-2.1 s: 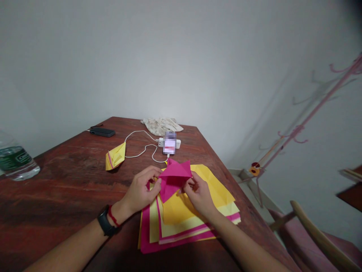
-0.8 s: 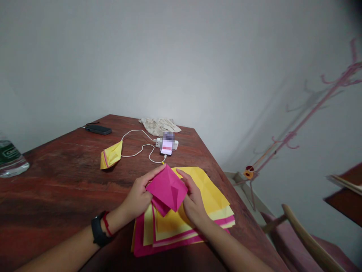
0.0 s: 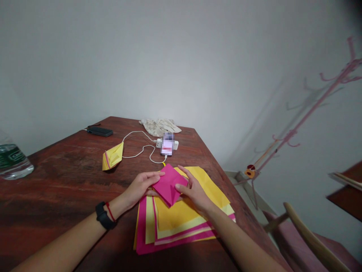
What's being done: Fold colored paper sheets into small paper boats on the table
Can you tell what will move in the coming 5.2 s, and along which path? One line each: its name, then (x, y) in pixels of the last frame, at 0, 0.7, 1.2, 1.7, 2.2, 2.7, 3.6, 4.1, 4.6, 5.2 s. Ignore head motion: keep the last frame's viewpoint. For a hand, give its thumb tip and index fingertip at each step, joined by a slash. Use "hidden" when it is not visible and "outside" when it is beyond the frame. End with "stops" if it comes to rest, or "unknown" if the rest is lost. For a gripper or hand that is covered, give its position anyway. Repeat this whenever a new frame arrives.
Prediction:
pink folded paper boat: (170, 184) (171, 178) (168, 184) (168, 180) (171, 182) (170, 181) (171, 182) (172, 191) (168, 196) (166, 199)
left hand: (161, 179)/(165, 174) (164, 191)/(169, 178) (165, 190)/(165, 191) (164, 183)/(161, 186) (167, 191)/(163, 194) (167, 192)/(167, 194) (167, 193)/(166, 195) (157, 179)/(156, 180) (167, 195)/(165, 186) (165, 188)/(164, 185)
right hand: (176, 185)/(177, 168) (172, 188)/(183, 163) (173, 189)/(172, 176) (172, 192)/(168, 181) (172, 198)/(169, 182) (172, 193)/(171, 183) (170, 196)/(170, 187) (179, 183)/(176, 181) (175, 189)/(172, 189) (172, 193)/(173, 189)

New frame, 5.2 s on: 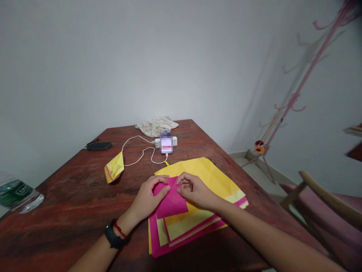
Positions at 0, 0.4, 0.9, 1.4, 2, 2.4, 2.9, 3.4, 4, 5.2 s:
pink folded paper boat: (171, 199) (170, 202) (171, 206) (172, 210) (173, 201) (173, 201) (172, 199) (175, 191) (173, 179) (173, 174)
left hand: (168, 188)/(168, 185) (168, 187)/(168, 192) (165, 181)/(164, 187) (169, 187)/(169, 191) (171, 190)/(170, 183) (169, 189)/(166, 186) (169, 188)/(167, 181) (170, 186)/(166, 176) (167, 182)/(162, 179) (162, 182)/(167, 176)
right hand: (176, 192)/(177, 187) (175, 193)/(174, 190) (178, 196)/(169, 189) (182, 201)/(167, 197) (178, 184)/(180, 177) (176, 188)/(178, 177) (178, 184)/(178, 177) (180, 176)/(181, 172) (183, 173)/(184, 172) (181, 179)/(181, 178)

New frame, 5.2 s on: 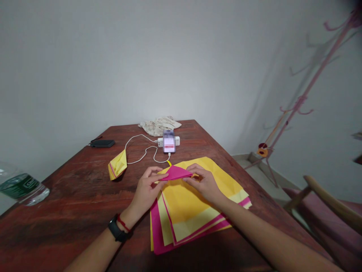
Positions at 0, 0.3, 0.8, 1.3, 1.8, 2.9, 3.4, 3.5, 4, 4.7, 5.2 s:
pink folded paper boat: (176, 174) (176, 178) (174, 180) (173, 183) (179, 186) (175, 186) (175, 182) (175, 182) (175, 201) (173, 185) (173, 171)
left hand: (164, 181)/(169, 175) (170, 187)/(172, 177) (167, 186)/(173, 182) (172, 189)/(176, 183) (175, 196)/(174, 189) (169, 184)/(169, 175) (170, 190)/(171, 180) (168, 189)/(171, 181) (177, 193)/(176, 183) (164, 176)/(161, 180) (157, 171)/(153, 169)
right hand: (183, 178)/(183, 177) (181, 184)/(182, 184) (180, 184)/(179, 175) (183, 182)/(180, 182) (178, 194)/(178, 182) (183, 184)/(175, 173) (185, 179)/(178, 179) (184, 180)/(178, 181) (174, 202)/(179, 200) (181, 181)/(184, 192) (192, 167)/(190, 170)

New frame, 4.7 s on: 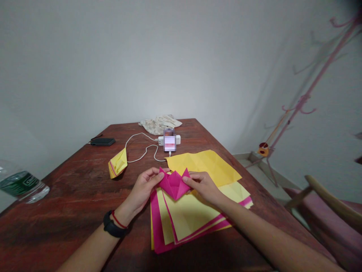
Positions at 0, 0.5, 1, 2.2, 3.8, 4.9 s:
pink folded paper boat: (175, 184) (174, 170) (168, 174) (173, 194) (169, 181) (172, 173)
nested stack of yellow and pink paper boats: (118, 163) (118, 163) (118, 163) (118, 163) (120, 163) (158, 154)
left hand: (166, 175)/(162, 179) (159, 169)/(154, 168) (163, 172)/(161, 171) (173, 183)/(172, 170) (118, 154)/(114, 153) (158, 159)/(153, 156)
right hand: (182, 180)/(185, 191) (194, 166)/(191, 169) (184, 178)/(184, 179) (177, 193)/(178, 186) (171, 179)/(174, 182) (171, 177)/(172, 177)

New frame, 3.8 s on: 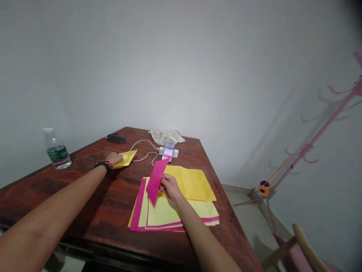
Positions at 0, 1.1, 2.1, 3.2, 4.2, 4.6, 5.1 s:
pink folded paper boat: (156, 180) (162, 176) (160, 163) (141, 160) stops
nested stack of yellow and pink paper boats: (126, 159) (155, 158) (156, 158) (132, 165) stops
creased golden yellow paper sheet: (188, 184) (188, 184) (188, 184) (187, 182) (164, 172) (155, 171) (164, 170)
left hand: (126, 151)/(123, 149) (153, 162)/(150, 159) (152, 163)/(152, 156) (153, 167)/(156, 165) (153, 163)/(163, 165) (145, 161)/(156, 161) (145, 159)/(164, 167)
right hand: (158, 179)/(160, 183) (159, 178)/(160, 179) (162, 176)/(161, 175) (167, 179)/(165, 182) (160, 178)/(163, 167) (164, 176)/(167, 169) (167, 172)/(169, 170)

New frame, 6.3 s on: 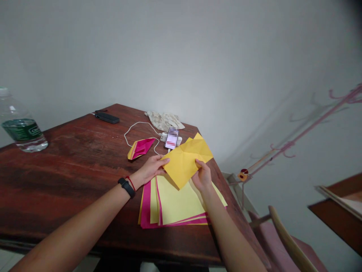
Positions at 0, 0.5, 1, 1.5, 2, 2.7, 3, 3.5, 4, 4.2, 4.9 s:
creased golden yellow paper sheet: (186, 160) (176, 161) (176, 171) (176, 196) (182, 208) (183, 162) (178, 156) (178, 154) (178, 154) (177, 156) (178, 162)
left hand: (171, 161)/(171, 161) (162, 154)/(158, 146) (163, 159)/(164, 153) (173, 176)/(176, 164) (175, 186)/(181, 182) (175, 168)/(174, 161) (173, 160)/(170, 157) (172, 161)/(169, 159) (173, 163)/(170, 163) (173, 164)/(169, 165) (169, 159)/(163, 151)
right hand: (195, 161)/(194, 156) (195, 158)/(193, 158) (193, 159)/(192, 160) (185, 169)/(185, 170) (185, 176)/(183, 177) unknown

